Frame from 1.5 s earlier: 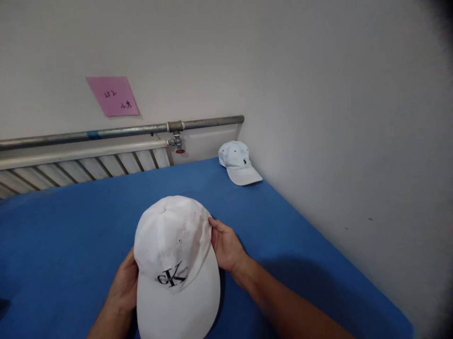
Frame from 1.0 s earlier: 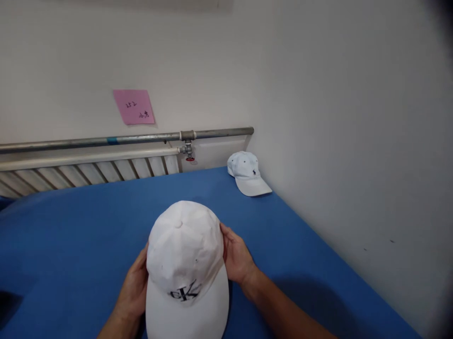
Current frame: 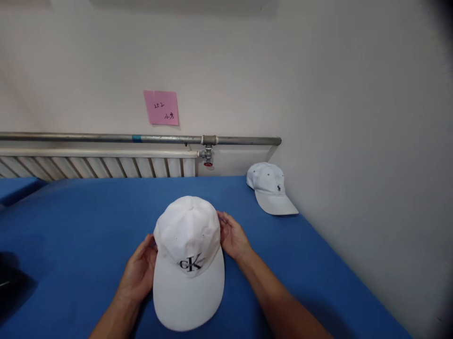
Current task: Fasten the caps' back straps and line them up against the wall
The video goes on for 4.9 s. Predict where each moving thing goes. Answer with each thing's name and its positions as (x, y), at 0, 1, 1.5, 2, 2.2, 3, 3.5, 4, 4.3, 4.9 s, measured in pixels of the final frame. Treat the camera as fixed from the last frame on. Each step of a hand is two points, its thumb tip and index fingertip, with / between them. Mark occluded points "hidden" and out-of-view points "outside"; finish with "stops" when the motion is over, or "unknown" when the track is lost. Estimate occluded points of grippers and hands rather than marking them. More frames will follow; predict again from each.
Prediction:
white CK baseball cap: (188, 259) (189, 258) (189, 260) (197, 253) (202, 242) (198, 231) (197, 233) (194, 221) (221, 191) (234, 186)
left hand: (158, 237)/(163, 230) (153, 264)/(153, 248) (164, 274)/(161, 272) (168, 271)/(168, 268) (173, 265)/(173, 262) (177, 254)/(175, 254) (174, 256)/(177, 252) (183, 257)/(182, 249) (189, 262)/(185, 248) unknown
right hand: (220, 212)/(216, 213) (226, 253)/(226, 245) (222, 265)/(222, 253) (227, 255)/(223, 252) (231, 247)/(228, 242) (227, 246)/(226, 232) (229, 249)/(230, 241) (218, 256)/(215, 250) (233, 220)/(236, 221) (241, 203)/(241, 205)

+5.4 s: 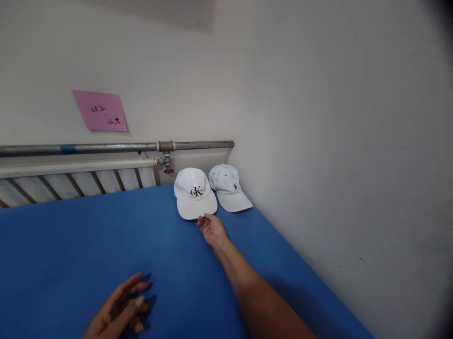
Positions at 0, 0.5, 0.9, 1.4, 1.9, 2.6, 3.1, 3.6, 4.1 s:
dark navy baseball cap: outside outside outside outside outside (134, 311) outside (140, 326) (120, 323)
left hand: (138, 297)/(139, 277) (141, 293)/(144, 276) (132, 287)/(132, 274) outside unknown
right hand: (206, 208)/(203, 209) (206, 212)/(204, 216) (192, 235)/(194, 229) (163, 259)/(165, 255) (168, 260)/(165, 258) (176, 248)/(174, 242) (182, 276)/(184, 266) (191, 272)/(191, 263) outside

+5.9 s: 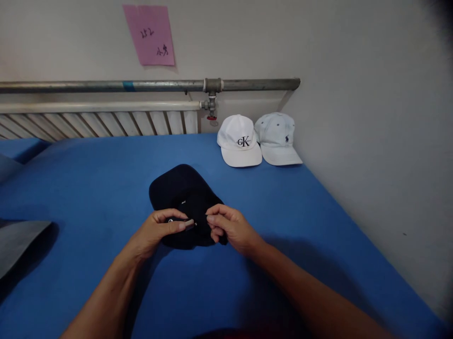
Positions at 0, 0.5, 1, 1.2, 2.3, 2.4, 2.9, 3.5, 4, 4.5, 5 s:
left hand: (188, 223)/(188, 218) (187, 223)/(186, 221) (187, 223)/(186, 222) (188, 223)/(186, 221) (193, 221)/(189, 225) (192, 221)/(187, 225) (190, 220)/(186, 228) (190, 223)/(187, 229) (195, 227)/(190, 233) (186, 220)/(187, 220) (189, 229)/(184, 242)
right hand: (207, 217)/(207, 217) (204, 222)/(205, 222) (200, 226)/(201, 227) (200, 225)/(200, 226) (199, 228)/(198, 221) (199, 228)/(197, 221) (201, 228)/(198, 220) (202, 231)/(197, 222) (205, 232)/(196, 226) (196, 233)/(195, 227) (195, 237)/(196, 232)

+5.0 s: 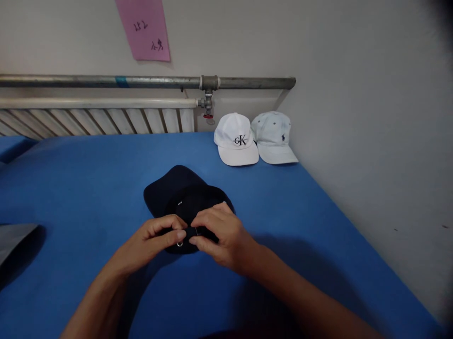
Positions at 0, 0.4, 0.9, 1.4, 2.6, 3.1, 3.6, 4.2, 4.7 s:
left hand: (186, 230)/(181, 243) (183, 240)/(178, 252) (176, 245)/(170, 254) (189, 245)/(196, 241) (184, 239)/(178, 239) (186, 238)/(179, 238) (183, 237)/(174, 243) (181, 244)/(185, 234) (183, 252)/(183, 258)
right hand: (192, 238)/(193, 232) (195, 246)/(189, 234) (195, 243)/(196, 238) (203, 242)/(191, 231) (199, 243)/(197, 237) (204, 228)/(202, 229) (202, 224)/(203, 227) (191, 245)/(184, 235) (195, 242)/(194, 242)

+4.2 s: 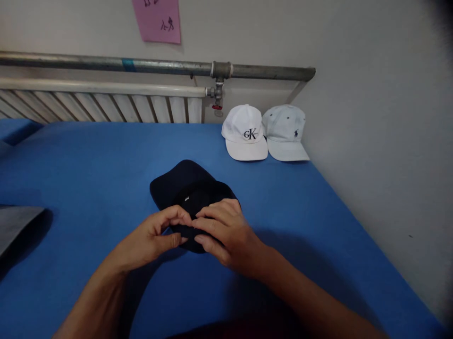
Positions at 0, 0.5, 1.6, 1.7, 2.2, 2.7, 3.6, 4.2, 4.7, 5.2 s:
left hand: (188, 237)/(192, 227) (189, 245)/(189, 250) (188, 229)/(196, 235) (189, 231)/(199, 239) (191, 225)/(200, 216) (197, 223)/(198, 210) (202, 224)/(201, 213) (200, 226)/(199, 215) (197, 228)/(197, 219) (202, 235)/(206, 237)
right hand: (199, 238)/(192, 228) (203, 236)/(202, 236) (208, 242)/(212, 248) (210, 249)/(212, 257) (208, 243)/(212, 249) (209, 230)/(209, 235) (205, 229)/(205, 232) (207, 233)/(207, 230) (214, 229)/(207, 219) (224, 226)/(219, 227)

